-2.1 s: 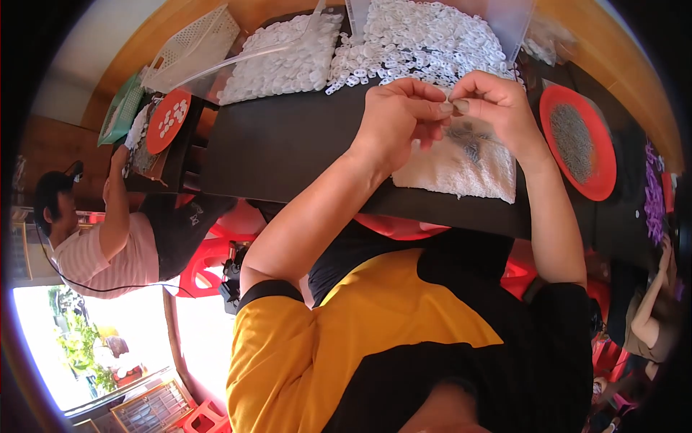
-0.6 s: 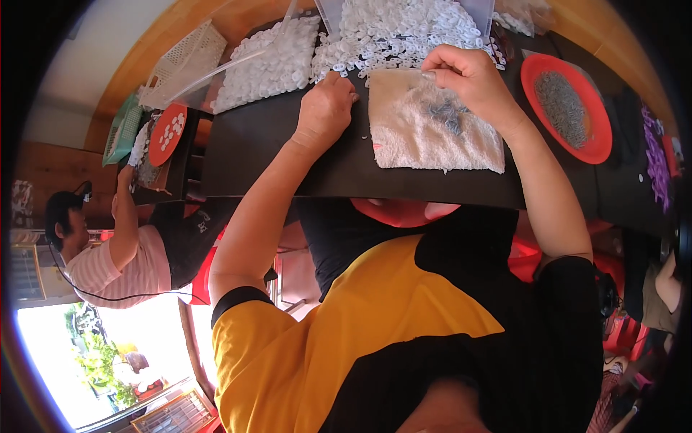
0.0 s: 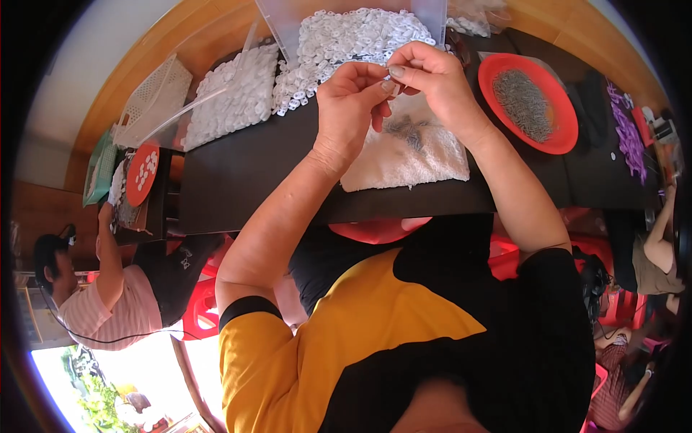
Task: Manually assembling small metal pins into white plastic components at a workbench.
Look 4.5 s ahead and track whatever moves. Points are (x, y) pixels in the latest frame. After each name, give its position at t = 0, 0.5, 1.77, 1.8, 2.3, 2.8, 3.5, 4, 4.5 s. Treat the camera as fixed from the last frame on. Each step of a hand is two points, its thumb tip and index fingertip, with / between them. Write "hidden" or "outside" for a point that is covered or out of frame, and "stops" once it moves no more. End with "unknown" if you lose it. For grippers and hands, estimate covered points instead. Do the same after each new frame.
white plastic component: (387, 78) (393, 82) (379, 86) (378, 86) (377, 88) (378, 88) hidden hidden hidden
left hand: (390, 83)/(386, 75) (392, 85)/(387, 82) (372, 85)/(376, 81) (373, 85)/(376, 82) (373, 87)/(373, 84) (378, 90)/(377, 93) (371, 88)/(369, 88) (381, 95)/(385, 90) (372, 94)/(378, 84)
right hand: (395, 70)/(391, 70) (398, 71)/(395, 65) (393, 86)/(389, 81) (393, 86)/(389, 82) (390, 90)/(384, 88) (389, 91)/(386, 91) (350, 53)/(348, 52) (344, 52)/(339, 50) (400, 63)/(398, 56)

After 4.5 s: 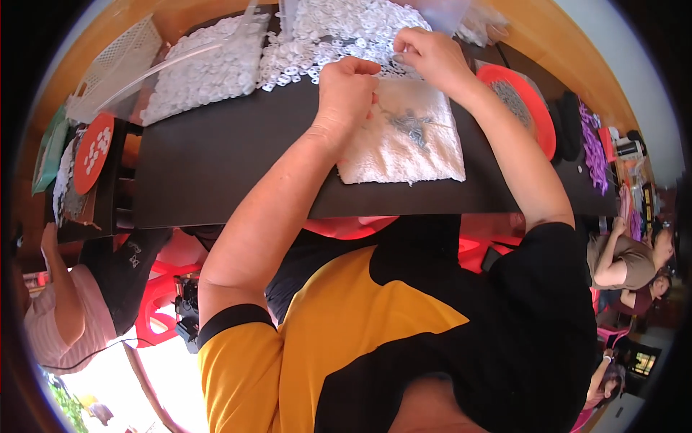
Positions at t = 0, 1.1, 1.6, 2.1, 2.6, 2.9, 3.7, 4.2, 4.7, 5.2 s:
white plastic component: hidden hidden (392, 70) (391, 70) (391, 71) (403, 75) (409, 86) (409, 79) (412, 82) (409, 86)
left hand: (374, 83)/(380, 74) (379, 83)/(383, 78) (386, 74)/(383, 67) (386, 75)/(382, 65) (390, 78)/(387, 64) (407, 87)/(399, 65) (423, 103)/(412, 79) (410, 86)/(401, 88) (415, 95)/(404, 72) (419, 104)/(409, 78)
right hand: (403, 56)/(403, 49) (430, 99)/(427, 94) (405, 66)/(402, 66) (405, 66)/(401, 66) (403, 75)/(398, 72) (418, 71)/(409, 65) (415, 76)/(414, 95) (420, 75)/(418, 87) (423, 72)/(420, 89) (423, 75)/(420, 94)

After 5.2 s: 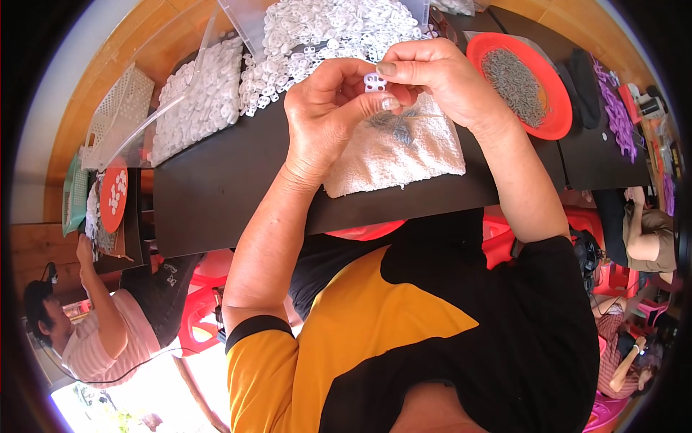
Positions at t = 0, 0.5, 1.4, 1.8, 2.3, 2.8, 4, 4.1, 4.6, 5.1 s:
left hand: (390, 99)/(373, 74) (391, 100)/(374, 82) (391, 102)/(370, 90) (391, 99)/(374, 82) (199, 28)/(197, 38) (346, 96)/(346, 90) (357, 109)/(354, 105) (355, 104)/(351, 99) (363, 89)/(367, 97) (299, 86)/(298, 81)
right hand: (383, 68)/(389, 88) (383, 77)/(388, 98) (379, 86)/(383, 105) (384, 73)/(386, 92) (394, 62)/(397, 62) (389, 72)/(382, 68) (388, 81)/(379, 77) (388, 81)/(378, 76) (383, 88)/(373, 82) (387, 86)/(378, 80)

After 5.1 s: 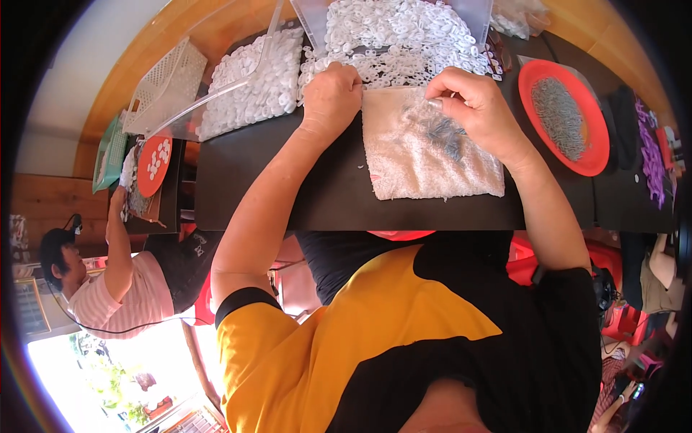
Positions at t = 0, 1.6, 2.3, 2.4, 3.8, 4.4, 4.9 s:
left hand: (357, 85)/(356, 81) (435, 101)/(432, 100) (423, 91)/(423, 94) (420, 89)/(421, 92) (406, 103)/(404, 97) (410, 93)/(405, 92) (406, 77)/(410, 82)
right hand: (444, 101)/(436, 95) (445, 91)/(435, 76) (447, 90)/(435, 80) (445, 91)/(434, 83) (459, 94)/(451, 90) (454, 141)/(450, 142) (446, 164)/(445, 162)

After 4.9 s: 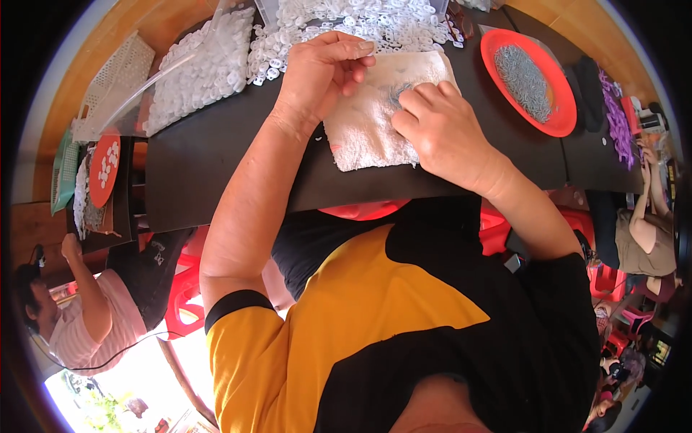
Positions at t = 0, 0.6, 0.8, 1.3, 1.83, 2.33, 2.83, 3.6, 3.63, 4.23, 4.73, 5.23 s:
white plastic component: hidden (371, 51) (376, 54) (389, 60) (381, 80) stops
left hand: (364, 43)/(368, 49) (364, 49)/(367, 50) (382, 61)/(380, 59) (372, 54)/(378, 64) (295, 36)/(291, 35) (303, 67)/(292, 64) (306, 69)/(302, 63) (314, 57)/(307, 53) (316, 52)/(308, 49) (379, 49)/(372, 42) (371, 47)/(370, 41) (369, 51)/(369, 41)
right hand: (411, 131)/(409, 128) (427, 108)/(423, 103) (432, 67)/(427, 62) (403, 60)/(393, 52) (389, 54)/(390, 51) (391, 56)/(388, 55) (391, 60)/(389, 56) (393, 58)/(386, 54) (393, 57)/(386, 53) (396, 41)/(389, 43) (398, 45)/(392, 42) (396, 51)/(390, 46)

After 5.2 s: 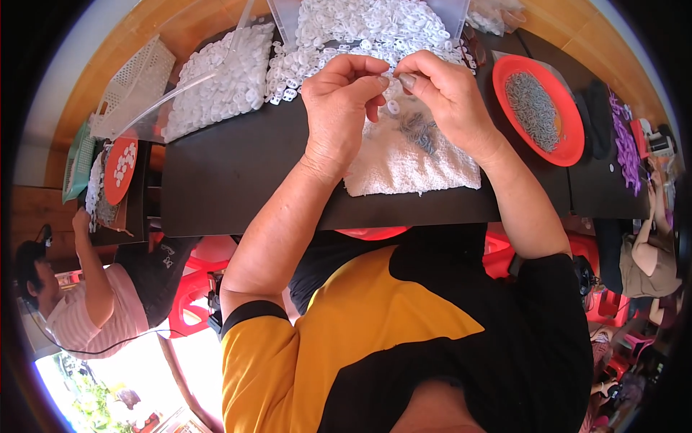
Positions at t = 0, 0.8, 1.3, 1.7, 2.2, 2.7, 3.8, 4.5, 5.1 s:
left hand: (383, 79)/(383, 69) (386, 78)/(385, 68) (387, 78)/(387, 68) (388, 80)/(387, 68) (386, 83)/(386, 68) (388, 82)/(384, 68) (386, 88)/(383, 72) (382, 84)/(380, 82) (391, 86)/(388, 87)
right hand: (409, 79)/(403, 74) (409, 77)/(406, 71) (413, 77)/(407, 70) (413, 78)/(408, 71) (411, 79)/(403, 74) (408, 80)/(402, 77) (402, 87)/(399, 89) (406, 80)/(403, 78) (409, 86)/(401, 82)

